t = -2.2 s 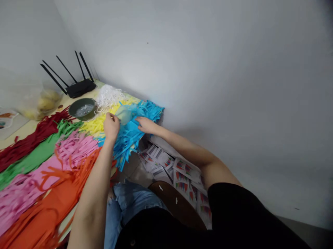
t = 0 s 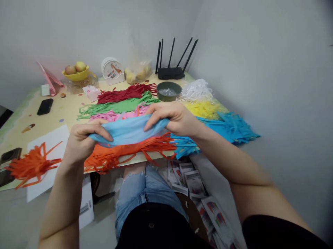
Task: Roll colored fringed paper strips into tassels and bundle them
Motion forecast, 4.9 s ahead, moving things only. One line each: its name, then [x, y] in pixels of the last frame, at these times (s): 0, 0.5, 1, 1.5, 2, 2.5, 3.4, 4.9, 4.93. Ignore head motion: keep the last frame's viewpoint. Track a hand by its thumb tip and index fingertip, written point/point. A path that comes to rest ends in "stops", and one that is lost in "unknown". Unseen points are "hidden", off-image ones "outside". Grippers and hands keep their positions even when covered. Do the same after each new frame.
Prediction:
left hand: [106, 135]/[109, 142] [110, 142]/[108, 141] [115, 134]/[107, 131] [109, 136]/[112, 138] [116, 134]/[112, 132] [111, 132]/[112, 133] [116, 137]/[118, 133] [127, 130]/[131, 128] [127, 129]/[131, 127]
right hand: [159, 123]/[146, 132] [147, 125]/[146, 126] [146, 124]/[147, 124] [153, 123]/[147, 129] [145, 125]/[144, 122] [147, 126]/[140, 127] [144, 131]/[136, 130] [132, 130]/[134, 131] [132, 129]/[133, 130]

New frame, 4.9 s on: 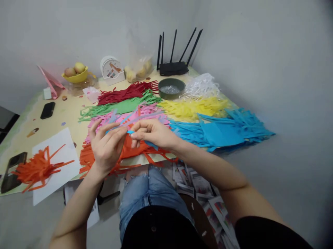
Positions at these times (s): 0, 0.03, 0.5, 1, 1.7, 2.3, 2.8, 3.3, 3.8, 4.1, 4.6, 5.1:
blue fringed paper sheet: [130, 132] [130, 131] [137, 109] [124, 128] [134, 122] [124, 135] [116, 148] [117, 156] [99, 163] [2, 157] [29, 167] [29, 167]
blue fringed paper sheet: hidden hidden hidden hidden hidden hidden hidden hidden hidden hidden [215, 132] [224, 125]
left hand: [125, 135]/[129, 133] [126, 134]/[129, 132] [123, 119]/[123, 118] [110, 126]/[109, 130] [124, 121]/[120, 123] [126, 133]/[126, 133] [126, 139]/[125, 140] [127, 142]/[124, 139] [115, 151]/[114, 148] [27, 151]/[31, 150] [98, 136]/[99, 129] [227, 141]/[225, 133]
right hand: [129, 138]/[132, 137] [129, 138]/[132, 136] [125, 118]/[122, 119] [166, 83]/[169, 82] [159, 85]/[158, 85] [126, 133]/[128, 131] [126, 139]/[127, 137] [126, 141]/[124, 142] [126, 141]/[123, 141] [152, 136]/[148, 134] [228, 132]/[222, 133] [241, 135]/[235, 134]

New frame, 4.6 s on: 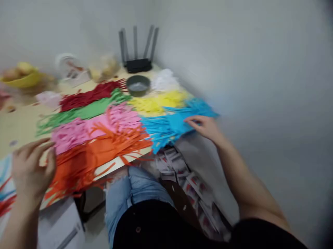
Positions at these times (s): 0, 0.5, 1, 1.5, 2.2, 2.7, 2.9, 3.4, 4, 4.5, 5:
blue fringed paper sheet: [180, 123] [186, 116] [189, 114] [166, 97] [91, 121] [87, 138] [88, 131] [84, 141] [79, 153] [88, 148] [84, 144]
left hand: [61, 152]/[62, 143] [189, 129]/[188, 122] [186, 120]/[186, 121] [155, 92]/[155, 97] [97, 142]/[98, 142] [83, 144]/[86, 138] [78, 141]/[79, 143] [57, 158]/[58, 156] [51, 167]/[67, 166] [84, 158]/[85, 154] [54, 158]/[59, 154]
right hand: [188, 122]/[184, 124] [199, 123]/[195, 122] [200, 119]/[198, 118] [184, 118]/[181, 112] [115, 132]/[96, 119] [93, 138]/[91, 138] [95, 130]/[99, 122] [106, 125]/[103, 131] [87, 145]/[80, 136] [98, 147]/[99, 149] [103, 136]/[94, 139]

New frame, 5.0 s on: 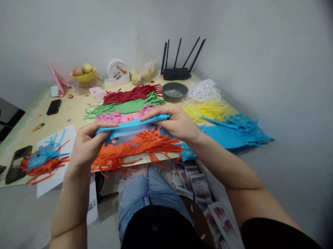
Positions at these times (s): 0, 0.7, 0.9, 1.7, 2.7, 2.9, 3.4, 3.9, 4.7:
blue fringed paper sheet: [131, 127] [133, 127] [133, 128] [132, 130] [134, 135] [136, 139] [139, 134] [133, 125] [120, 134]
left hand: [112, 131]/[115, 129] [120, 132]/[116, 126] [120, 133]/[116, 133] [121, 135]/[117, 142] [122, 141]/[122, 145] [128, 143]/[132, 140] [130, 134]/[136, 133] [128, 123]/[130, 121] [112, 124]/[113, 128]
right hand: [150, 123]/[143, 124] [147, 126]/[142, 118] [148, 126]/[146, 122] [146, 128]/[142, 126] [151, 134]/[146, 138] [152, 140]/[145, 144] [141, 137]/[138, 139] [133, 121]/[130, 121] [170, 93]/[174, 90]

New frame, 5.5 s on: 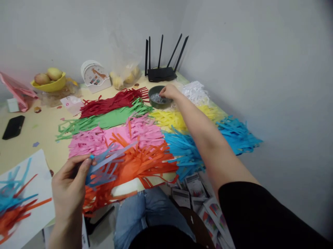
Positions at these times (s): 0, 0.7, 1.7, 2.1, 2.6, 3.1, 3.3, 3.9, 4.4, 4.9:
blue fringed paper sheet: [101, 169] [118, 160] [115, 167] [116, 170] [117, 171] [113, 170] [110, 175] outside [7, 196] [7, 196]
dark red fringed paper sheet: hidden hidden hidden hidden hidden hidden hidden hidden [109, 107] [118, 101]
left hand: [91, 159]/[89, 158] [110, 162]/[111, 160] [109, 176]/[109, 175] [108, 179]/[107, 179] [111, 182]/[105, 181] [102, 181]/[99, 181] [99, 185]/[97, 180] outside [92, 125]/[98, 122] [118, 108]/[116, 109]
right hand: [161, 96]/[161, 95] [113, 167]/[114, 158] [106, 184]/[108, 174] [105, 183]/[109, 176] [107, 183]/[111, 180] [100, 175]/[105, 180] [94, 176]/[100, 182] [102, 137]/[103, 139] [121, 109]/[120, 109] [124, 107]/[125, 106]

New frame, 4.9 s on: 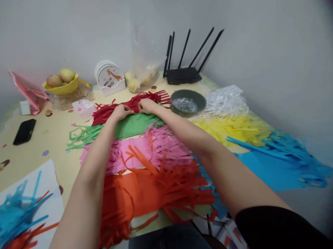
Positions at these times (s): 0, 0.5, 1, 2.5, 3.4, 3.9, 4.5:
dark red fringed paper sheet: [133, 104] [133, 104] [132, 104] outside [130, 228] outside [140, 242]
left hand: [133, 113]/[131, 114] [132, 110]/[130, 112] [129, 110]/[129, 111] outside outside/[97, 236] outside outside
right hand: [140, 112]/[140, 111] [140, 113]/[140, 110] [137, 109]/[137, 103] [136, 102]/[135, 107] outside outside outside

